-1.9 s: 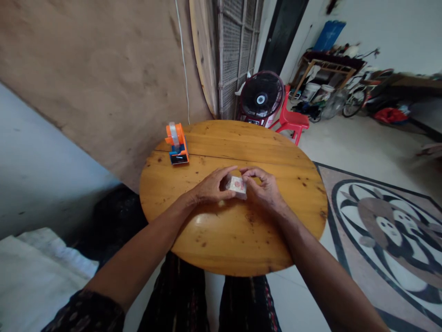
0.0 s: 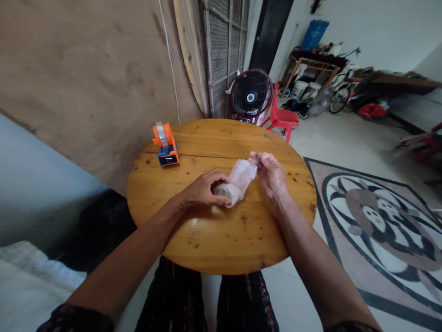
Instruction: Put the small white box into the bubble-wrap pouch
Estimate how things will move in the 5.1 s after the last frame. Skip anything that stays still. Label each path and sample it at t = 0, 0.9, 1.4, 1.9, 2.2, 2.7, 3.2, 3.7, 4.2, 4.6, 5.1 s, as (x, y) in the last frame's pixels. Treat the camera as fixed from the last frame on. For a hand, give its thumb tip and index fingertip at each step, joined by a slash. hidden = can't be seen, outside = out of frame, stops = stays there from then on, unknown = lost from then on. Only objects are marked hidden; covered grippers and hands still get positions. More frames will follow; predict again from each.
small white box: (228, 194) (226, 194) (230, 184) stops
pinkish bubble-wrap pouch: (237, 183) (231, 181) (232, 176) (232, 176) (233, 178) (234, 178) (239, 180) (237, 172) (235, 171) stops
left hand: (232, 204)/(230, 185) (224, 178)/(227, 168) (222, 176)/(229, 171) (221, 177)/(230, 169) (222, 177)/(231, 171) (222, 178)/(230, 175) (223, 179)/(231, 176) (218, 167)/(215, 180) (220, 169)/(219, 171) (227, 164)/(227, 159) (225, 163)/(227, 158)
right hand: (262, 153)/(262, 160) (247, 141)/(250, 143) (235, 143)/(239, 146) (237, 151)/(241, 155) (231, 167)/(235, 159) (229, 165)/(240, 157) (245, 160)/(243, 164) (253, 151)/(257, 160) (242, 155)/(242, 156) (242, 155)/(241, 155) (241, 153)/(238, 153)

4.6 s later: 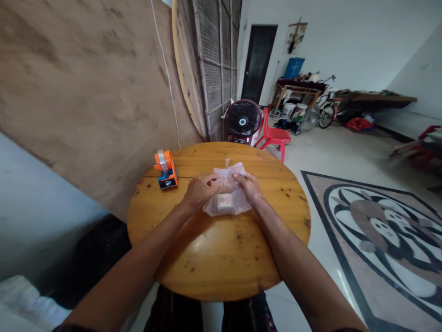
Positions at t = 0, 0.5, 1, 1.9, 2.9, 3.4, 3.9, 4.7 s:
pinkish bubble-wrap pouch: (228, 192) (226, 193) (224, 191) (226, 192) (227, 196) (228, 194) (220, 195) (226, 201)
left hand: (220, 185)/(221, 180) (219, 184)/(220, 179) (200, 177)/(201, 180) (200, 180)/(201, 178) (211, 183)/(217, 182) (213, 198)/(223, 182) (224, 202)/(228, 187) (216, 210)/(229, 187)
right hand: (233, 176)/(233, 176) (232, 174)/(230, 175) (240, 170)/(239, 174) (245, 178)/(244, 182) (246, 178)/(244, 180) (249, 173)/(252, 167) (219, 197)/(212, 200) (239, 193)/(233, 186)

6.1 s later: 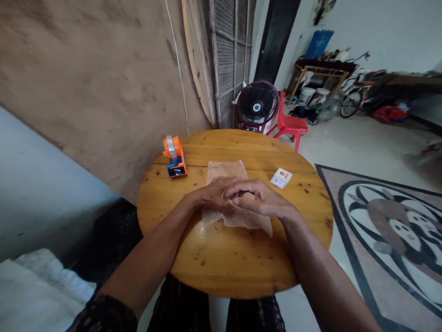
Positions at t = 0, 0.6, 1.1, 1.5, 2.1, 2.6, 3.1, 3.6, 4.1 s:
left hand: (233, 207)/(244, 191) (232, 202)/(237, 182) (230, 204)/(232, 178) (231, 196)/(237, 187) (231, 196)/(234, 192) (232, 198)/(234, 191) (232, 198)/(233, 191) (231, 199)/(233, 190) (230, 199)/(234, 185)
right hand: (235, 198)/(228, 198) (245, 180)/(245, 177) (247, 180)/(247, 177) (247, 180)/(248, 178) (248, 180)/(248, 177) (246, 182)/(245, 176) (248, 182)/(247, 180) stops

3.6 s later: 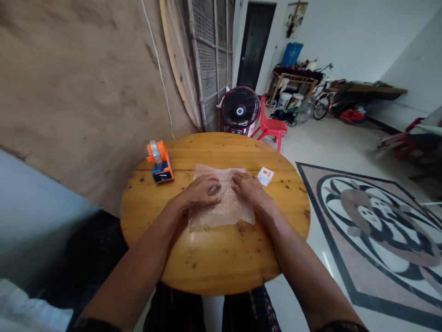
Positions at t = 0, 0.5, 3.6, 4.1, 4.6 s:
small white box: (265, 176) (265, 176) (219, 190) stops
left hand: (219, 199)/(220, 191) (218, 200)/(221, 186) (216, 206)/(225, 181) unknown
right hand: (234, 185)/(232, 181) (235, 184)/(233, 180) (224, 197)/(218, 184) stops

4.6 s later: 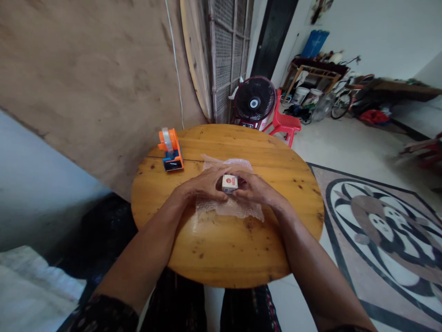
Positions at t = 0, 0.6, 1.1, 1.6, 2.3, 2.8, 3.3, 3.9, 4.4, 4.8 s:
pinkish bubble-wrap pouch: (229, 189) (229, 189) (229, 189) (224, 194) (220, 180) (228, 177) (230, 178) (236, 180) stops
left hand: (225, 199)/(235, 171) (226, 190)/(234, 177) (228, 190)/(236, 177) unknown
right hand: (236, 192)/(227, 176) (240, 182)/(235, 170) (242, 175)/(236, 163) (238, 214)/(237, 205) (236, 192)/(228, 196) (238, 177)/(236, 178) (236, 176)/(237, 181) (234, 184)/(236, 184) (236, 184)/(239, 186) (237, 182)/(236, 181)

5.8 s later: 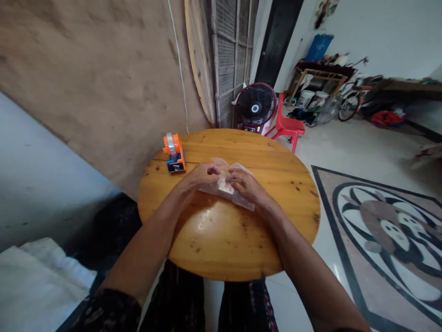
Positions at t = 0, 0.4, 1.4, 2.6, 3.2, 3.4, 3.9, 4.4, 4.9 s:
small white box: (226, 186) (227, 186) (226, 187) (228, 191) (234, 194) stops
pinkish bubble-wrap pouch: (229, 184) (232, 181) (231, 181) (238, 184) (237, 183) (237, 182) (236, 181) (235, 184) (238, 185)
left hand: (217, 179)/(220, 177) (216, 182)/(205, 183) (218, 185)/(216, 185) (225, 188)/(228, 193) (229, 195)/(235, 195) (232, 198)/(235, 196) stops
right hand: (234, 183)/(226, 184) (236, 185)/(227, 183) (235, 182)/(227, 182) (230, 183)/(231, 179) (232, 185)/(231, 180) (231, 182)/(228, 181) (236, 180)/(228, 176) (231, 175)/(227, 176) (231, 170)/(229, 169)

